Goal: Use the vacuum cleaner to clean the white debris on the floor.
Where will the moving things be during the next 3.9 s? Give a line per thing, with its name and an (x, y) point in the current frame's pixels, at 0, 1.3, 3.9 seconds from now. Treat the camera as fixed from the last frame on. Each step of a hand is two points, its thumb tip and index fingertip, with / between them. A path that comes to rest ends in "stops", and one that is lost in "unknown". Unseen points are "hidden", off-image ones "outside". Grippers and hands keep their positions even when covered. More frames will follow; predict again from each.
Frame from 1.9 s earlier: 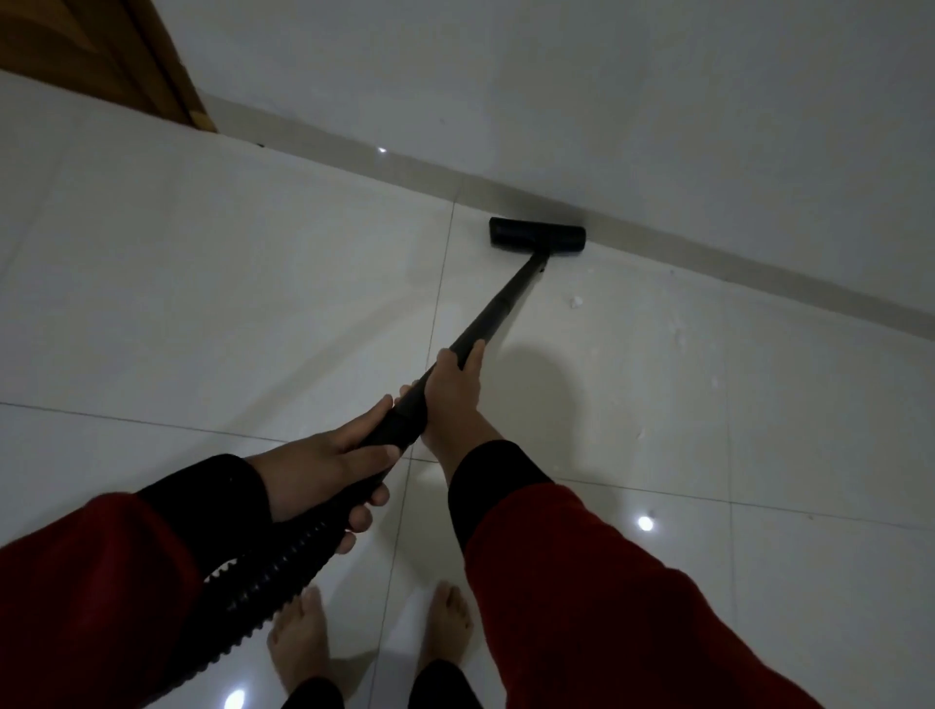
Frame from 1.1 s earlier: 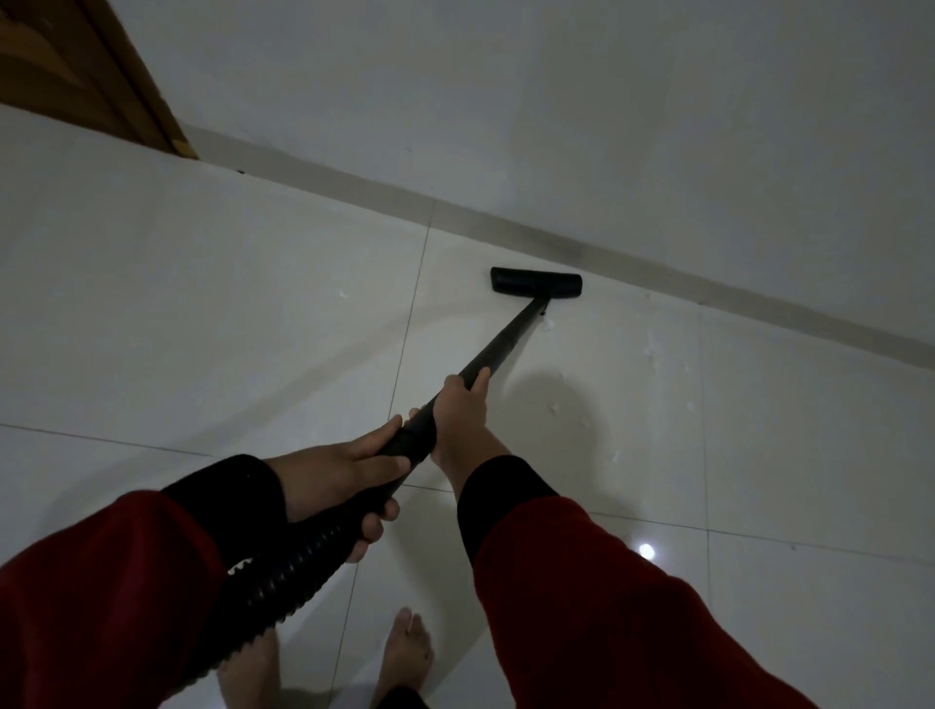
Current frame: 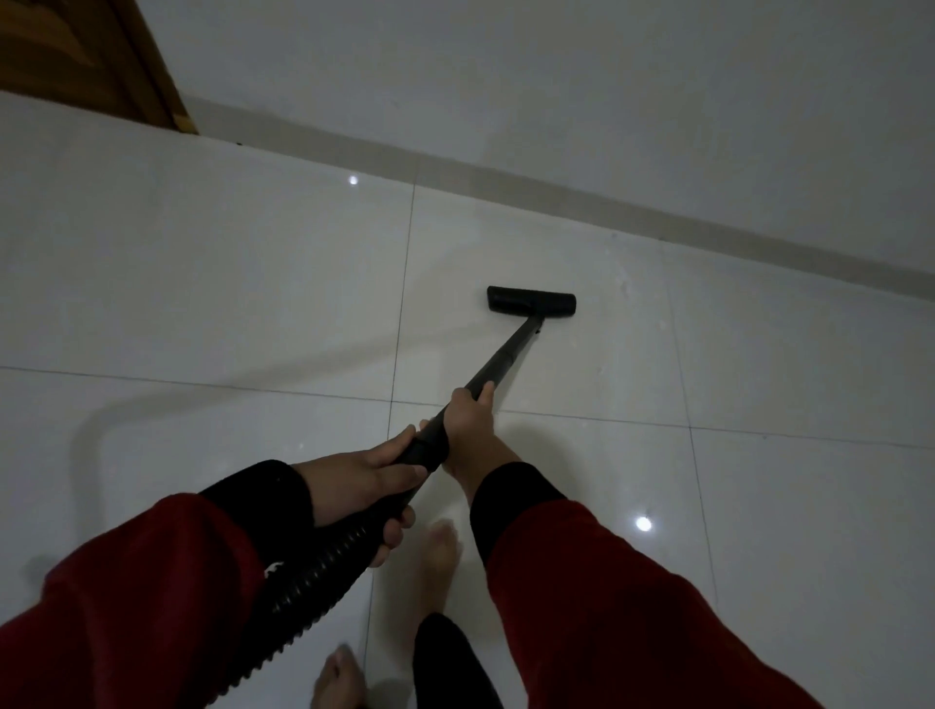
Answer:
black vacuum wand with hose and floor nozzle: (476, 384) outside outside
left hand: (424, 462)/(423, 415) outside unknown
right hand: (458, 395)/(487, 381) outside outside

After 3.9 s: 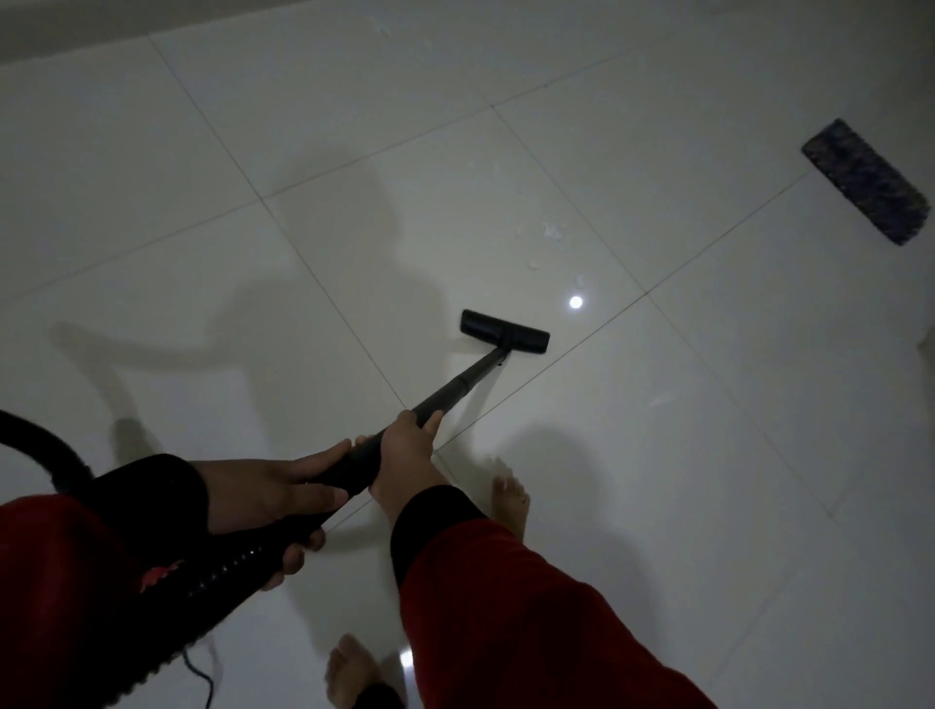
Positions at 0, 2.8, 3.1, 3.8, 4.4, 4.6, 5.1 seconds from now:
black vacuum wand with hose and floor nozzle: (435, 405) (440, 99) (399, 69) outside outside outside outside
left hand: (354, 489)/(376, 429) (452, 132)/(427, 124) (404, 100)/(382, 95) (349, 12)/(341, 15) outside outside outside
right hand: (403, 414)/(432, 403) (427, 125)/(426, 126) (387, 92)/(390, 93) (359, 26)/(376, 24) outside outside outside

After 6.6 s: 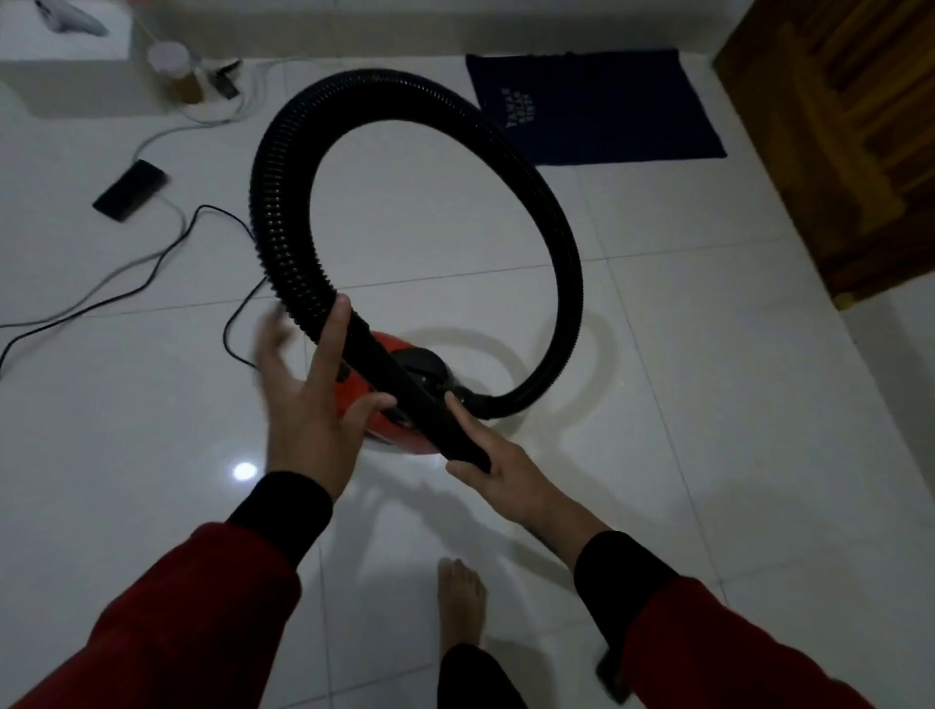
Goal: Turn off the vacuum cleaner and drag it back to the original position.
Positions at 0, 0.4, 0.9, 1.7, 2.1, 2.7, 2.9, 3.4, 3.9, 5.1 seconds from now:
black vacuum wand with hose and floor nozzle: (431, 417) (418, 325) (410, 333) (399, 346) (403, 345) (416, 362) (424, 346) (487, 158) outside outside
red and black vacuum cleaner body: (397, 392) (397, 392) (397, 392) (397, 392) (397, 392) (388, 394) (390, 386) (451, 277) (462, 35) (506, 59)
left hand: (387, 392)/(353, 289) (401, 295)/(373, 192) (401, 310)/(372, 243) (351, 376)/(343, 368) (349, 379)/(347, 379) (378, 364)/(356, 351) (388, 351)/(371, 338) (435, 203)/(410, 197) outside (505, 20)/(486, 39)
right hand: (449, 460)/(450, 391) (424, 380)/(425, 323) (410, 375)/(402, 341) (393, 387)/(375, 354) (400, 389)/(380, 352) (407, 390)/(399, 324) (413, 376)/(406, 310) (479, 226)/(468, 109) outside (530, 6)/outside

